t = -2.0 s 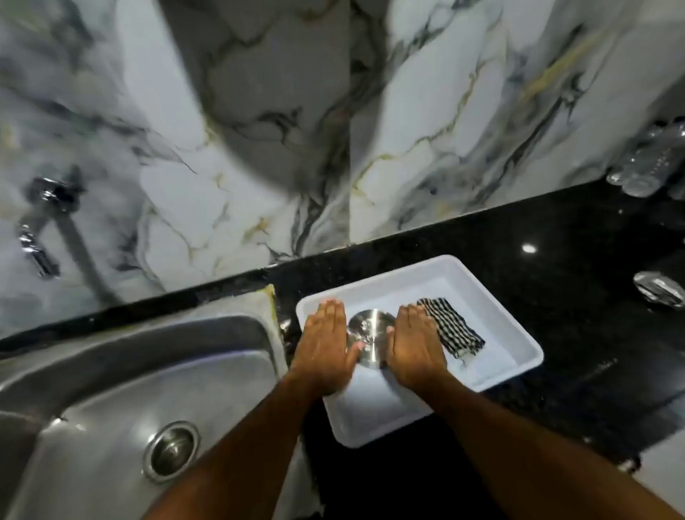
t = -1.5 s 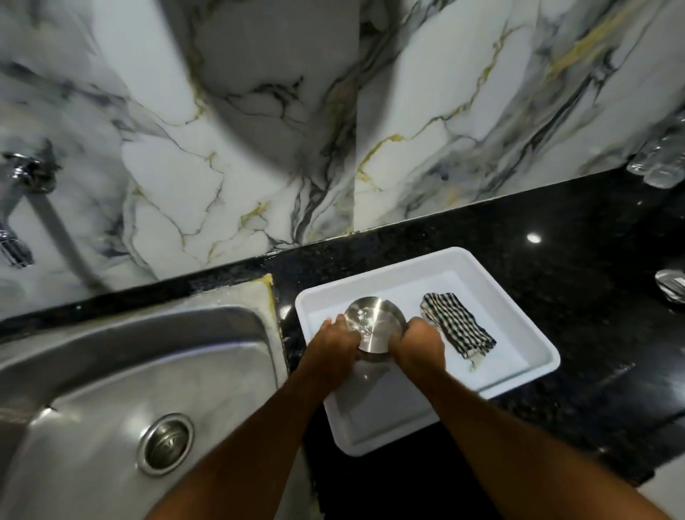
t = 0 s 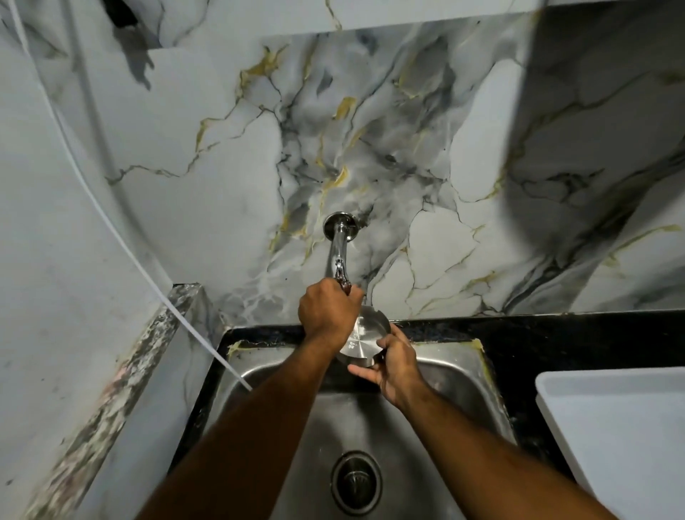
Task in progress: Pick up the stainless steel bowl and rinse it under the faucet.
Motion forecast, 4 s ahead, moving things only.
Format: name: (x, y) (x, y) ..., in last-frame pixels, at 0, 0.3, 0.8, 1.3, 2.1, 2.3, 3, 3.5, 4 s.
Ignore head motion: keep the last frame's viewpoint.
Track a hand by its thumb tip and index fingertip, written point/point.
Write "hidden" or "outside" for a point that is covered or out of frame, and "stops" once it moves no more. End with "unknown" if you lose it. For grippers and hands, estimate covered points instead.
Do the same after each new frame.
stainless steel bowl: (364, 336) (350, 340) (355, 365) (355, 394) (376, 371) (377, 399) (359, 400) (374, 366) (386, 374)
left hand: (357, 284)/(347, 300) (349, 293)/(349, 293) (349, 294)/(355, 287) (354, 292)/(355, 290) (352, 292)/(355, 288) (352, 296)/(355, 292) (361, 297)/(341, 297) (337, 324)/(312, 319) (371, 427)/(339, 344)
right hand: (376, 349)/(378, 323) (369, 356)/(365, 329) (377, 379)/(373, 352) (376, 409)/(374, 380) (396, 391)/(387, 342) (393, 397)/(401, 369) (375, 411)/(390, 378) (390, 386)/(377, 328) (400, 375)/(395, 368)

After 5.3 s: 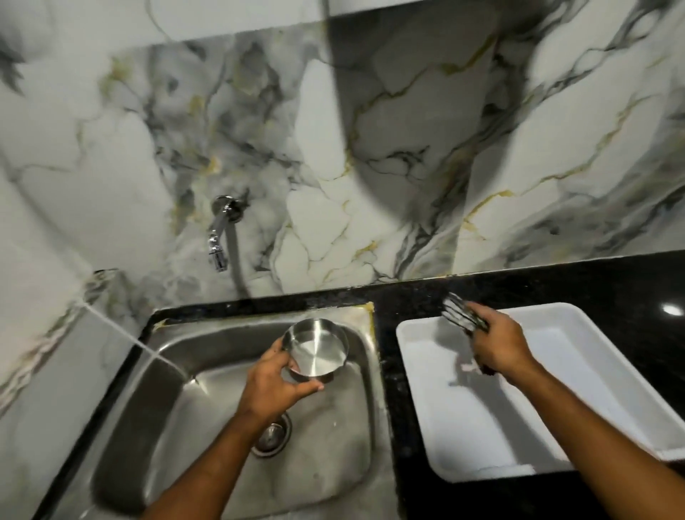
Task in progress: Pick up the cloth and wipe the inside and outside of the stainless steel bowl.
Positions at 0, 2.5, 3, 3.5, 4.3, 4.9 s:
stainless steel bowl: (316, 347) hidden hidden (190, 345) (181, 340) (186, 340)
black and white checkered cloth: (467, 322) hidden hidden (202, 371) (234, 333) (238, 348)

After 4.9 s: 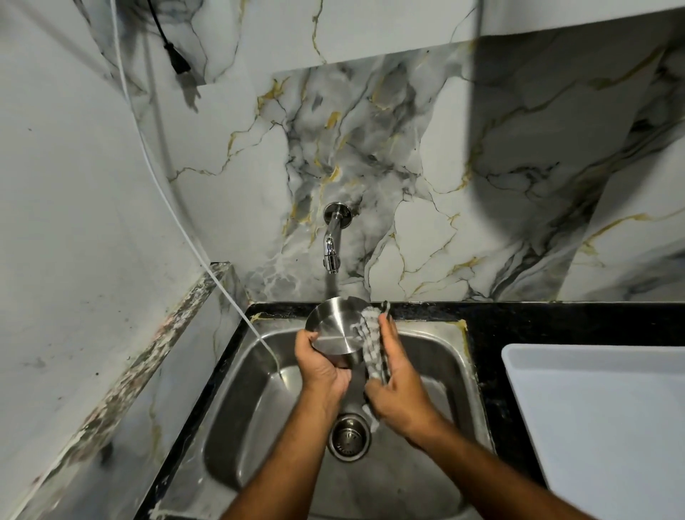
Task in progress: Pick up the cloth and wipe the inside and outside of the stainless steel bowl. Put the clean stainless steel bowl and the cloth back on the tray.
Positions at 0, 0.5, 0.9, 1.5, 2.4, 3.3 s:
stainless steel bowl: (338, 329) (333, 327) (351, 330) (370, 334) (399, 322) (600, 377)
black and white checkered cloth: (372, 345) (363, 328) (380, 310) (394, 305) (402, 361) outside
left hand: (320, 328)/(342, 319) (306, 311)/(324, 302) (331, 310)/(342, 306) (362, 328)/(365, 342) (387, 328)/(376, 340) (621, 420)/(609, 418)
right hand: (369, 383)/(382, 307) (376, 378)/(367, 311) (386, 361)/(378, 296) (403, 355)/(392, 293) (398, 361)/(383, 323) outside

